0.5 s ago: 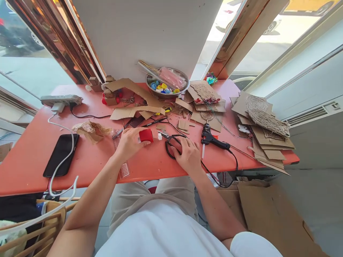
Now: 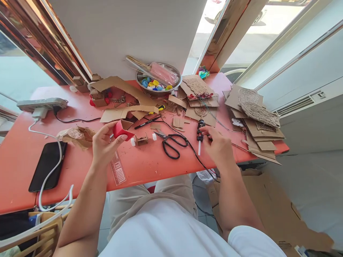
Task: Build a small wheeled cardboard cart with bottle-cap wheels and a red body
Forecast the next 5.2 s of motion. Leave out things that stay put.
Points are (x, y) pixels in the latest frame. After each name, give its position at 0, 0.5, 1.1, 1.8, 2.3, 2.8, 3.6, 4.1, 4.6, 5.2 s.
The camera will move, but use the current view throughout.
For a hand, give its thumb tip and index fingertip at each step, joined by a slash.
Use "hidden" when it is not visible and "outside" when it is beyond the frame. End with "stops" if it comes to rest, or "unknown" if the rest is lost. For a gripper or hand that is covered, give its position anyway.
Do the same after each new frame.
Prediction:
red cardboard cart body: (123, 131) (111, 123) (124, 117) (126, 119) stops
black hot glue gun: (203, 132) (225, 130) (172, 132) (170, 132) (171, 134) (173, 136) (172, 141) (160, 137) stops
left hand: (130, 134)/(120, 123) (116, 126)/(107, 112) (128, 118)/(123, 109) (130, 125)/(125, 112) (129, 125)/(125, 111) (129, 126)/(126, 111) (131, 127)/(127, 112) stops
right hand: (201, 137)/(193, 131) (218, 132)/(220, 130) (164, 136)/(169, 144) (158, 136)/(171, 148) (160, 138)/(165, 146) (162, 141)/(164, 145) (162, 146)/(166, 151) (148, 140)/(161, 153) stops

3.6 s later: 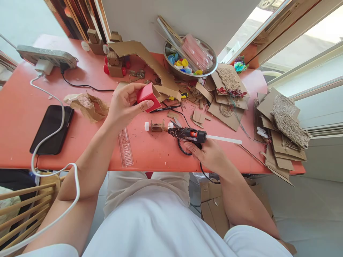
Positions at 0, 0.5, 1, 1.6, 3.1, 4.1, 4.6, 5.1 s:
red cardboard cart body: (150, 98) (149, 97) (149, 97) (149, 97) (151, 105) (149, 121) (151, 123) (151, 123)
black hot glue gun: (190, 135) (178, 127) (176, 126) (177, 128) (187, 149) hidden hidden hidden
left hand: (154, 108)/(148, 89) (156, 106)/(148, 88) (157, 108)/(149, 89) (156, 106)/(149, 88) (157, 111)/(153, 97) (154, 128)/(150, 114) (152, 127)/(153, 116) (151, 128)/(153, 118)
right hand: (179, 138)/(178, 143) (167, 128)/(173, 144) (166, 127)/(171, 140) (167, 129)/(171, 143) (177, 152)/(178, 150) unknown

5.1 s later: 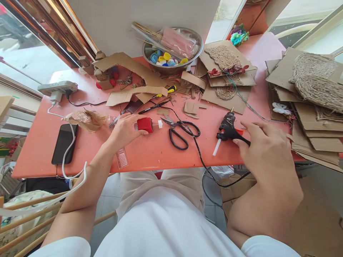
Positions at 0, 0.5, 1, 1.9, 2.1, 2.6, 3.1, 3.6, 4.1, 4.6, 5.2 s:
red cardboard cart body: (145, 125) (145, 126) (144, 127) (144, 127) (144, 127) (144, 126) (147, 125) (152, 125) stops
cardboard axle assembly with white bottle-cap wheels: (155, 125) (154, 126) (153, 127) (153, 127) (153, 127) (153, 127) (140, 127) (163, 124) (166, 124) stops
left hand: (146, 129)/(147, 119) (146, 130)/(147, 118) (144, 131)/(148, 120) (144, 131)/(149, 122) (143, 131)/(149, 122) (143, 131)/(149, 122) (147, 130)/(150, 120) (145, 134)/(152, 118) (144, 128)/(157, 121) stops

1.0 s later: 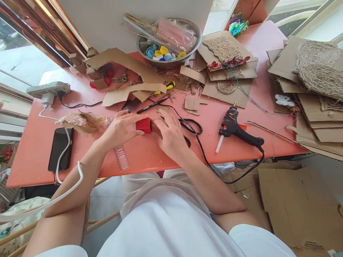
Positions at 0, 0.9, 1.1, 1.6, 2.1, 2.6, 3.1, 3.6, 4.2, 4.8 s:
red cardboard cart body: (144, 126) (143, 126) (144, 126) (143, 125) (146, 124) (152, 124) (155, 124) (155, 124) (153, 124) (150, 125)
cardboard axle assembly with white bottle-cap wheels: (153, 126) (153, 126) (153, 126) (152, 126) (139, 126) (161, 123) (165, 122) (165, 123) (164, 124) (144, 128)
left hand: (144, 131)/(147, 119) (143, 131)/(148, 122) (143, 131)/(148, 122) (143, 131)/(148, 121) (146, 130)/(149, 119) (145, 134)/(151, 117) (143, 127)/(156, 120) (142, 128)/(156, 120) (151, 131)/(154, 120) (149, 129)/(151, 119)

